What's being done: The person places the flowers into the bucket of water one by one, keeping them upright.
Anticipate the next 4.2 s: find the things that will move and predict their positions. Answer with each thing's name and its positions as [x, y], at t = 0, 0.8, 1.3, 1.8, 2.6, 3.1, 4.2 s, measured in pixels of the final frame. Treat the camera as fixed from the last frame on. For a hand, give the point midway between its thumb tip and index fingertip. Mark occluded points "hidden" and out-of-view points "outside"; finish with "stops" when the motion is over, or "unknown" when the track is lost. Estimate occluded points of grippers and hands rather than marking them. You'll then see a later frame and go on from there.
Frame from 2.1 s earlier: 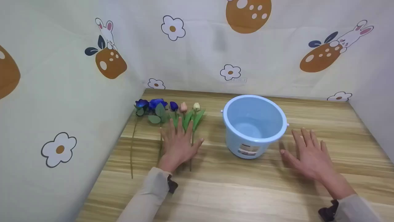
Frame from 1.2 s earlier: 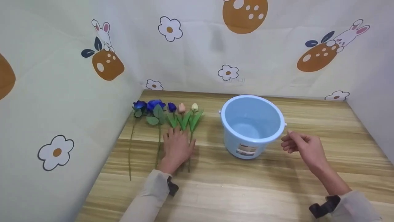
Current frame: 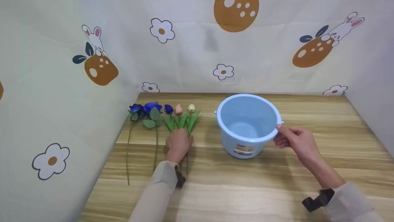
white tulip: [189, 132] [189, 132] [192, 131] [194, 128] [195, 122] [196, 117] [193, 109]
left hand: [187, 140] [185, 139] [188, 138] [193, 134] [195, 127] [196, 123] [194, 113]

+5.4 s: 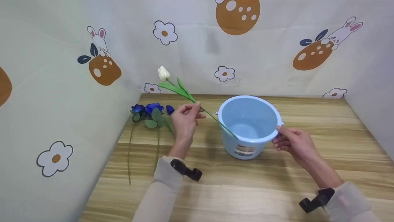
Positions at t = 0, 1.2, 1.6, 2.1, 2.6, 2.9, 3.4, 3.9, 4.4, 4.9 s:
white tulip: [195, 102] [206, 97] [212, 98] [217, 99] [222, 101] [226, 102] [231, 103] [236, 103] [241, 104] [247, 105]
left hand: [197, 106] [208, 101] [214, 103] [218, 104] [223, 106] [227, 106] [232, 107] [236, 107] [241, 109] [247, 110]

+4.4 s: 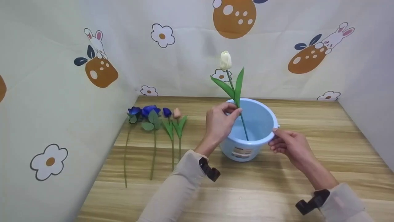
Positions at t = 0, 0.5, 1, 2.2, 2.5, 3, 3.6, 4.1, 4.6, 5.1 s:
white tulip: [238, 107] [244, 107] [252, 108] [262, 110] [263, 112] [262, 113] [262, 115] [262, 118] stops
left hand: [238, 111] [244, 113] [251, 113] [260, 117] [260, 118] [260, 119] [260, 121] [259, 123] [257, 126] [255, 126]

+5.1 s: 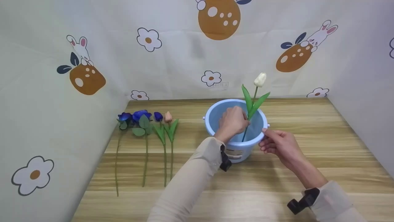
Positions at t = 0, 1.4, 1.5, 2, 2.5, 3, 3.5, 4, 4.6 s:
left hand: [246, 126] [244, 128] [244, 128] [246, 125] [245, 121] [240, 116] [226, 105] [208, 101] [189, 112]

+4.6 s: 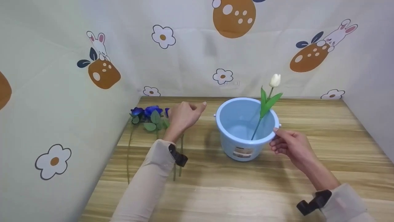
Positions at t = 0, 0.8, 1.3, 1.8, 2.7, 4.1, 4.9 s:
pink tulip: [182, 134] [182, 134] [182, 134] [182, 134] [180, 137] [183, 130] [187, 119]
left hand: [200, 109] [177, 130] [174, 137] [179, 142] [176, 141] [185, 132] [192, 120]

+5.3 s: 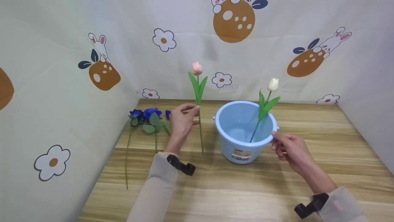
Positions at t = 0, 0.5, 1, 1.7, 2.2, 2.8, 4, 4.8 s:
pink tulip: [199, 105] [203, 95] [208, 89] [219, 80] [230, 82] [239, 92] [250, 104] [252, 108]
left hand: [197, 109] [201, 98] [206, 92] [217, 83] [228, 85] [237, 94] [248, 107] [250, 112]

